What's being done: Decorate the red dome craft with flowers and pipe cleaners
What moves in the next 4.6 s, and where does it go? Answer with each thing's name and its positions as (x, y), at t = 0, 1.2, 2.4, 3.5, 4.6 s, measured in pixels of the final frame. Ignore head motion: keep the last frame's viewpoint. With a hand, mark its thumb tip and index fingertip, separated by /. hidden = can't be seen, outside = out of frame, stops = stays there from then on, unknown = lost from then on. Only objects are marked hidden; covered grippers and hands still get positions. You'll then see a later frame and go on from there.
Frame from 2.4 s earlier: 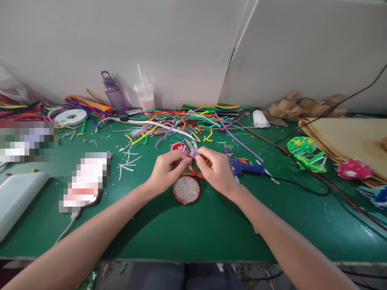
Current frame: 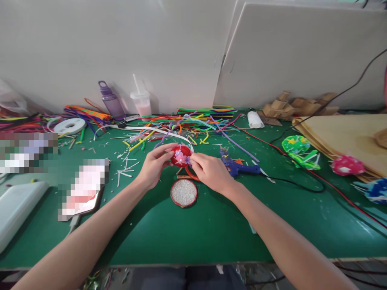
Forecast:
small purple flower: (188, 160) (189, 157) (187, 157) (186, 155) (183, 154)
right hand: (193, 162)/(193, 168) (200, 157)/(194, 155) (194, 158)/(186, 155) stops

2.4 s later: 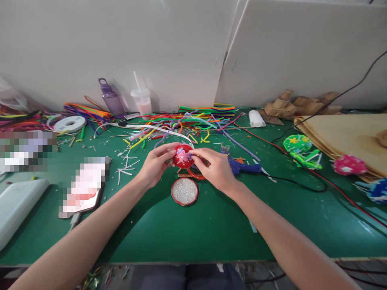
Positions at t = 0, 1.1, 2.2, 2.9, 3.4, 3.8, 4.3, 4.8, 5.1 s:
right hand: (195, 157)/(187, 154) (195, 157)/(190, 153) (194, 158)/(188, 155) (194, 159)/(188, 155) (194, 159)/(188, 156) (193, 159)/(188, 154) (193, 159)/(188, 154) (194, 155)/(193, 160) (192, 158)/(191, 162)

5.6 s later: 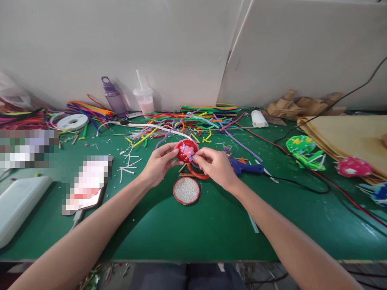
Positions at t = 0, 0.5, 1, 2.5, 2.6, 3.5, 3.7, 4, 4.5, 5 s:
right hand: (194, 156)/(195, 162) (197, 154)/(198, 158) (196, 154)/(198, 156) (200, 156)/(194, 157) (199, 157)/(193, 158) (197, 157)/(193, 158) (202, 154)/(194, 151) (196, 155)/(193, 154) stops

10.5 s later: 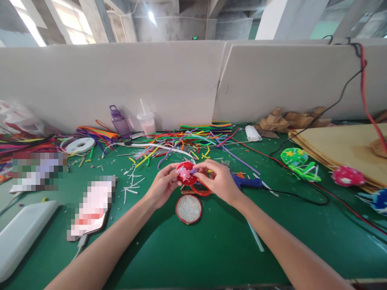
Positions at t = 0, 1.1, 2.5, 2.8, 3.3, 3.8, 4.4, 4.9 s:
small purple flower: (193, 171) (193, 169) hidden (191, 167) (193, 169) (195, 172) (198, 175) (218, 217)
right hand: (197, 173)/(193, 170) (207, 162)/(205, 166) (141, 191)/(135, 191) (92, 206)/(80, 201) (83, 209)/(71, 196) (165, 170)/(154, 161) (203, 176)/(199, 175) (230, 208)/(224, 203)

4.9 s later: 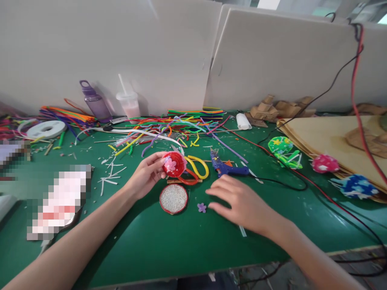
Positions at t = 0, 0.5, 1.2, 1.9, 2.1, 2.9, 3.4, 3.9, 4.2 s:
blue hot glue gun: (223, 168) (223, 168) (223, 168) (244, 153) (248, 152) (222, 173) stops
right hand: (214, 198)/(209, 193) (232, 175)/(224, 162) (235, 172)/(231, 160) (243, 158)/(237, 154) (256, 158)/(236, 161) (234, 184)/(218, 183) (231, 185)/(216, 183) (231, 184)/(218, 183) (231, 182)/(219, 181)

